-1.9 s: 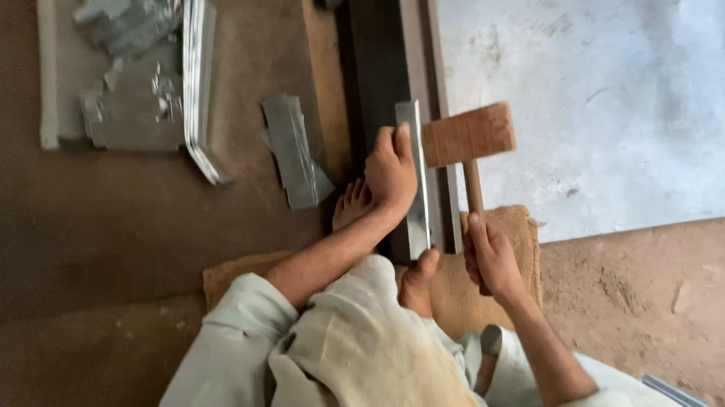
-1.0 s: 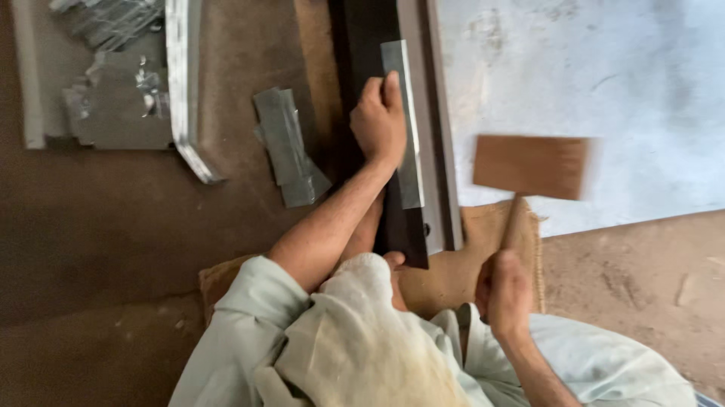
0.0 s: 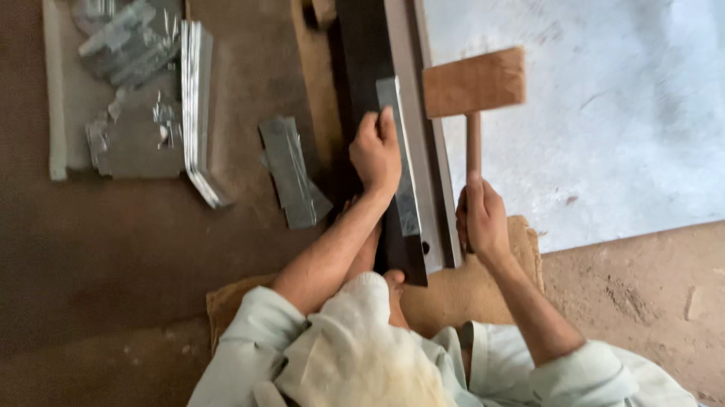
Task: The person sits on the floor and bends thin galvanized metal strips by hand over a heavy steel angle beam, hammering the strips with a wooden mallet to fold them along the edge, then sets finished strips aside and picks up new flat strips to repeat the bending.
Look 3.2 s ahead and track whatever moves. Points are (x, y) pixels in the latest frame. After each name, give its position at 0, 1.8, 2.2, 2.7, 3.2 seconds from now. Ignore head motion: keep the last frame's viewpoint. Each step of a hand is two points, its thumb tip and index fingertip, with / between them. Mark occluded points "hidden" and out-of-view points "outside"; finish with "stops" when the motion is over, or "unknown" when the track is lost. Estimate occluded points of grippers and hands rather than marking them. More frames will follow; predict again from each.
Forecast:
wooden mallet: (473, 87) (476, 254) stops
galvanized metal strip: (402, 156) (375, 127) (389, 159) (401, 165) (398, 163)
left hand: (387, 111)/(382, 132) (421, 232)/(408, 228) (410, 190)/(400, 192) (392, 132)/(396, 142) (389, 129)/(397, 140)
right hand: (473, 181)/(463, 208) (408, 236)/(400, 225) (415, 238)/(408, 224) (406, 229)/(412, 212) (409, 226)/(415, 207)

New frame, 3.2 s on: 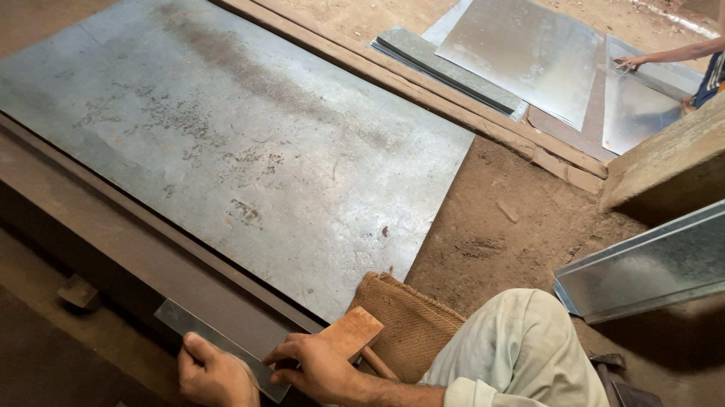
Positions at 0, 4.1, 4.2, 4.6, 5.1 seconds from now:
wooden mallet: (350, 337) hidden (318, 368) (315, 367) (319, 355)
galvanized metal strip: (222, 348) (204, 344) (204, 344) (211, 340) (214, 341)
left hand: (188, 336)/(209, 331) (167, 330)/(163, 327) (169, 327)/(162, 326) (171, 332)/(197, 335) (176, 329)/(186, 323)

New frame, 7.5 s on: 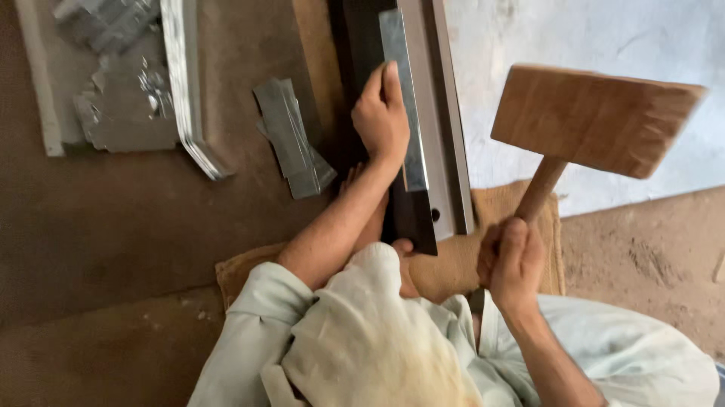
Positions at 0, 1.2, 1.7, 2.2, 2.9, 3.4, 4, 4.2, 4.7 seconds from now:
wooden mallet: (587, 124) outside outside (565, 90) (504, 163) (487, 131) (520, 62) (463, 31) (467, 19)
left hand: (391, 65)/(391, 64) (393, 61)/(392, 60) (395, 61)/(392, 61) (393, 62)/(388, 60) (394, 61)/(389, 62) (399, 65)/(394, 67) (400, 63)/(396, 65) (403, 61)/(398, 64) (408, 51)/(402, 55)
right hand: (509, 216)/(493, 235) (499, 106)/(487, 137) (502, 78)/(486, 119) (508, 184)/(491, 218) (500, 248)/(489, 271) (497, 202)/(480, 236) (505, 144)/(486, 184) (484, 118)/(467, 162) (485, 104)/(471, 150)

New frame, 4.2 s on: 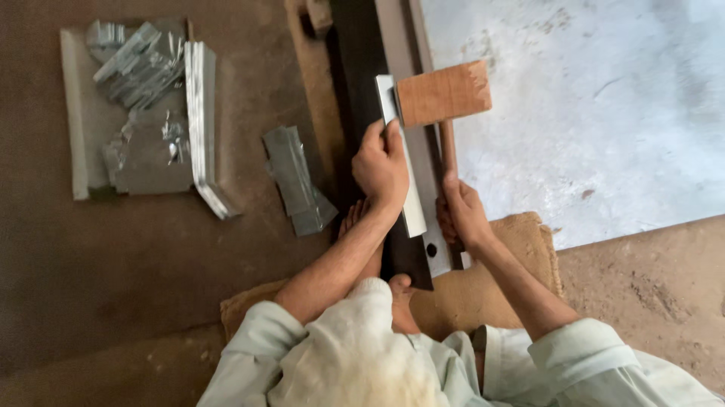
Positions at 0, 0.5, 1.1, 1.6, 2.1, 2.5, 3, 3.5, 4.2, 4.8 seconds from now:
wooden mallet: (444, 97) (446, 89) (501, 119) (483, 204) (522, 255) (522, 255) (489, 257) (504, 207) (482, 221) (509, 194)
galvanized metal strip: (404, 156) (406, 156) (407, 156) (404, 155) (478, 304) (429, 202) (366, 135) (392, 124) (402, 119) (403, 124)
left hand: (394, 123)/(390, 125) (397, 116)/(393, 118) (396, 123)/(392, 126) (397, 123)/(393, 126) (473, 278)/(483, 271) (428, 217)/(430, 190) (367, 138)/(364, 126) (398, 115)/(390, 117) (397, 110)/(393, 107) (402, 109)/(395, 107)
right hand: (467, 167)/(455, 205) (466, 157)/(457, 195) (492, 189)/(471, 224) (486, 278)/(476, 306) (503, 302)/(467, 308) (445, 267)/(447, 262) (447, 331)/(444, 336) (495, 326)/(496, 336) (494, 334)/(494, 346) (497, 307)/(488, 318)

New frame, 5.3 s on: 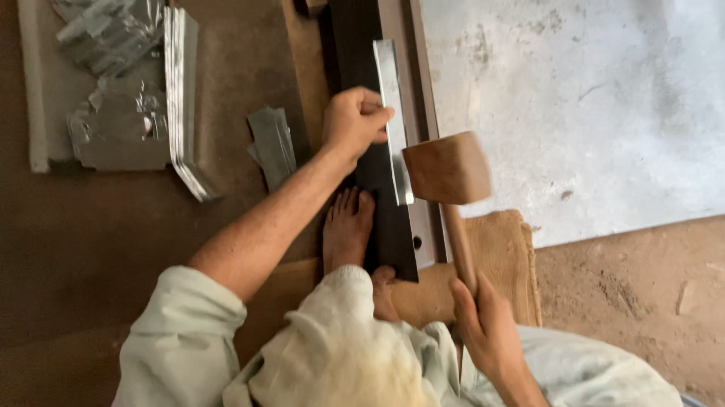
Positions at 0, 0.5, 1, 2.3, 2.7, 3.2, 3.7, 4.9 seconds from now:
wooden mallet: (446, 173) (465, 108) (450, 80) (472, 76) (418, 31) (421, 17) (502, 77) (442, 55)
galvanized metal strip: (393, 122) (395, 138) (392, 126) (389, 130) (392, 130) (394, 128) (408, 164) (381, 145)
left hand: (391, 111)/(385, 106) (392, 126)/(387, 125) (400, 184)/(389, 183) (398, 185)/(390, 184) (401, 184)/(393, 182) (405, 182)/(398, 180) (400, 188)/(407, 177) (382, 148)/(373, 147)
right hand: (459, 290)/(461, 303) (429, 226)/(437, 231) (408, 200)/(420, 195) (450, 196)/(451, 212) (437, 164)/(446, 183) (444, 144)/(453, 155) (427, 211)/(447, 210) (438, 160)/(433, 178)

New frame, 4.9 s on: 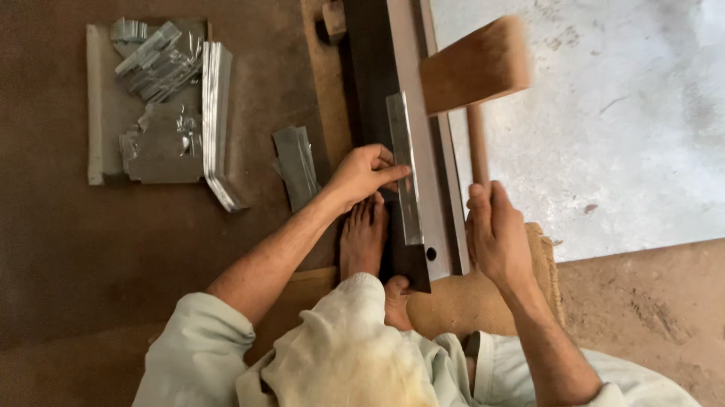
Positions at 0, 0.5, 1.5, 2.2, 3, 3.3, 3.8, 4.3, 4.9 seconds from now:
wooden mallet: (473, 71) (493, 72) (474, 210) (516, 170) (617, 160) (574, 207) (579, 218) (531, 200) (569, 134)
galvanized metal strip: (404, 168) (406, 170) (403, 169) (417, 196) (486, 260) (415, 149) (407, 152) (408, 159) (409, 174)
left hand: (405, 172)/(396, 170) (407, 173)/(397, 171) (407, 172)/(393, 170) (418, 198)/(411, 193) (451, 259)/(460, 248) (415, 139)/(406, 130) (407, 147)/(394, 137) (409, 154)/(394, 145) (410, 169)/(397, 160)
right hand: (468, 187)/(463, 207) (481, 192)/(475, 214) (481, 308)/(486, 316) (480, 270)/(485, 279) (551, 279)/(535, 269) (523, 308)/(521, 313) (504, 304)/(500, 315) (499, 285)/(490, 305) (498, 224)/(485, 257)

